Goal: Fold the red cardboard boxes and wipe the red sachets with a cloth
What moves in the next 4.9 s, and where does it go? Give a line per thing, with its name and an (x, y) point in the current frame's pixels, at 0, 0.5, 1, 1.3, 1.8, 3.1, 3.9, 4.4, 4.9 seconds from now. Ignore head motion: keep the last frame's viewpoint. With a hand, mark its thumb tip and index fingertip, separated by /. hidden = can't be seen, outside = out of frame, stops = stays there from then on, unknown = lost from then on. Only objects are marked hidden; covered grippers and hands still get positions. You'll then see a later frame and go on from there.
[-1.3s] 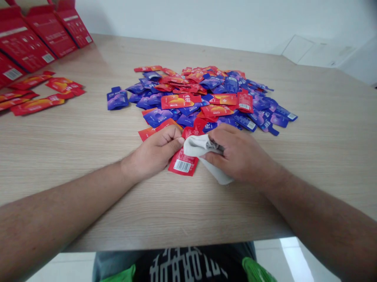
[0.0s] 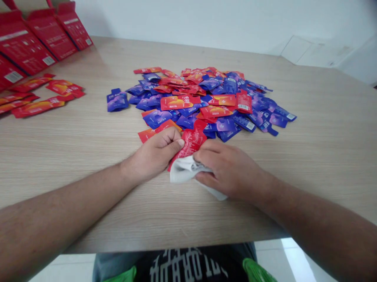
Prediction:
white cloth: (190, 170) (209, 146) (206, 149) (204, 150) (198, 155) (211, 144) (211, 140) (211, 150) (210, 150)
red sachet: (190, 144) (187, 158) (187, 160) (186, 161) (185, 157) (188, 156) (186, 154) (118, 112) (65, 89)
left hand: (187, 141)/(178, 148) (189, 144)/(178, 151) (191, 145)/(179, 152) (190, 143)/(178, 151) (188, 141)/(179, 148) (191, 145)/(179, 151) (187, 142)/(177, 148) (105, 103)/(103, 110) (81, 97)/(85, 102)
right hand: (195, 173)/(196, 168) (204, 145)/(215, 145) (204, 145)/(216, 145) (203, 149)/(214, 147) (199, 162)/(203, 157) (204, 143)/(217, 144) (208, 139)/(218, 140) (205, 140)/(215, 142) (205, 140)/(213, 141)

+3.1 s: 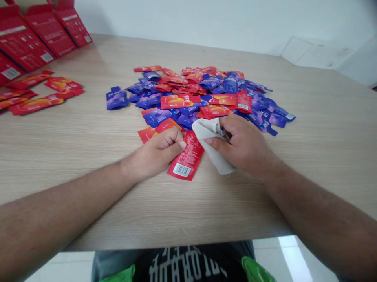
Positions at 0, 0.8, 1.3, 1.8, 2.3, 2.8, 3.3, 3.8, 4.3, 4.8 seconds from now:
white cloth: (211, 143) (212, 139) (211, 149) (210, 149) (213, 139) (215, 136) (239, 114) (216, 137) (199, 156) (211, 143)
red sachet: (188, 155) (186, 153) (118, 110) (66, 87) (27, 84) stops
red sachet: (170, 125) (170, 125) (170, 125) (170, 125) (182, 144) (194, 138) (188, 141) (191, 149) (185, 155) (188, 152)
left hand: (191, 143)/(179, 150) (188, 141)/(177, 146) (105, 101)/(103, 108) (80, 95)/(85, 100) (169, 144)/(181, 133) (183, 139)/(182, 139) (181, 130)/(177, 134) (188, 137)/(183, 141) (191, 140)/(184, 144) (193, 142)/(184, 145)
right hand: (204, 142)/(217, 143) (208, 138)/(218, 139) (206, 140)/(215, 141) (205, 139)/(213, 141) (209, 130)/(219, 132) (211, 126)/(219, 129) (235, 105)/(231, 102) (213, 131)/(221, 132) (203, 152)/(205, 149) (206, 144)/(211, 142)

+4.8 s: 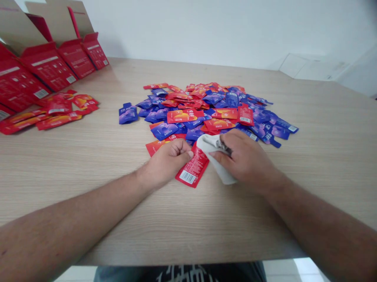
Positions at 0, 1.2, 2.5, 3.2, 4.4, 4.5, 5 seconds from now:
white cloth: (215, 155) (200, 173) (201, 172) (207, 162) (212, 160) (219, 150) (208, 162)
red sachet: (194, 166) (196, 156) (196, 151) (194, 159) (193, 169) (195, 165) (193, 171)
right hand: (210, 157)/(215, 155) (205, 169)/(205, 164) (205, 171)/(204, 166) (206, 169)/(205, 163) (211, 155)/(219, 154) (213, 150)/(223, 150) (209, 157)/(217, 155)

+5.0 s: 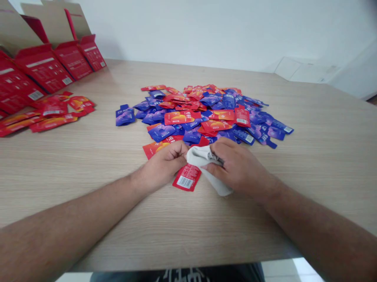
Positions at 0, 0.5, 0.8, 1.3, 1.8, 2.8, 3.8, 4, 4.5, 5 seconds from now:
white cloth: (205, 163) (211, 157) (211, 157) (208, 161) (190, 179) (214, 164) (212, 171) (207, 174) (210, 166) (212, 159)
red sachet: (190, 172) (190, 167) (190, 167) (190, 169) (191, 155) (192, 170) (184, 157) (183, 160) (192, 165) (194, 159)
left hand: (195, 157)/(186, 161) (194, 156)/(185, 160) (194, 156)/(185, 160) (195, 156)/(185, 160) (190, 151)/(181, 156) (194, 157)/(185, 161) (188, 146)/(183, 152) (191, 148)/(182, 152) (192, 151)/(188, 160) (199, 162)/(198, 168)
right hand: (206, 158)/(214, 157) (207, 157)/(214, 155) (207, 157)/(214, 156) (205, 161)/(212, 160) (196, 183)/(198, 179) (208, 158)/(219, 161) (202, 162)/(207, 159) (197, 165)/(210, 166) (204, 156)/(216, 160) (208, 149)/(219, 153)

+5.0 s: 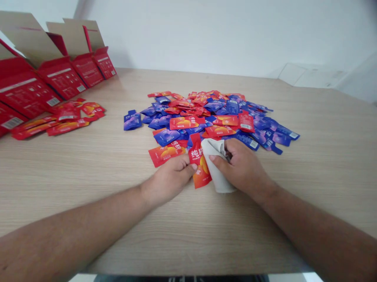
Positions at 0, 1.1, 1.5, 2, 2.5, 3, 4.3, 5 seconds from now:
white cloth: (217, 164) (212, 163) (214, 161) (201, 180) (207, 174) (215, 163) stops
red sachet: (200, 164) (198, 174) (197, 169) (197, 159) (195, 162) (197, 170) stops
left hand: (204, 167)/(203, 173) (201, 165)/(194, 167) (199, 159)/(191, 163) (196, 156)/(187, 159) (195, 155)/(186, 158) (199, 159)/(190, 163) stops
right hand: (213, 154)/(224, 158) (213, 161)/(215, 158) (211, 166)/(214, 164) (207, 179)/(207, 174) (209, 175)/(211, 172) (211, 164)/(217, 163) stops

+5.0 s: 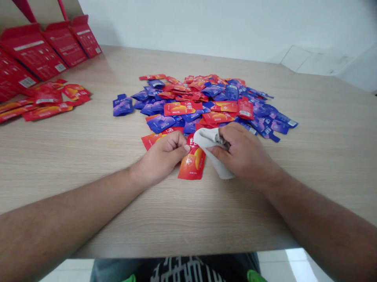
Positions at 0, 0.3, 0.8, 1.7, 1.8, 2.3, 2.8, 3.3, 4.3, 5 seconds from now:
white cloth: (212, 149) (213, 148) (202, 167) (199, 169) (206, 158) (208, 157) (221, 143) (218, 146) (220, 142) (214, 155)
red sachet: (193, 158) (193, 157) (194, 151) (193, 150) (192, 161) (193, 164) (195, 164) (195, 164) (190, 152) (6, 106)
left hand: (196, 147)/(185, 151) (195, 147)/(185, 151) (195, 147)/(185, 150) (194, 147)/(185, 150) (194, 147)/(185, 150) (197, 149)/(186, 153) (199, 155)/(189, 159) (199, 156)/(189, 159) (192, 143)/(180, 144) outside
right hand: (207, 153)/(215, 152) (207, 151)/(216, 150) (205, 159)/(211, 157) (204, 161)/(211, 158) (205, 156)/(213, 154) (206, 152)/(219, 151) (211, 139)/(225, 140) (209, 142)/(223, 143) (216, 134)/(228, 137) (208, 146)/(216, 148)

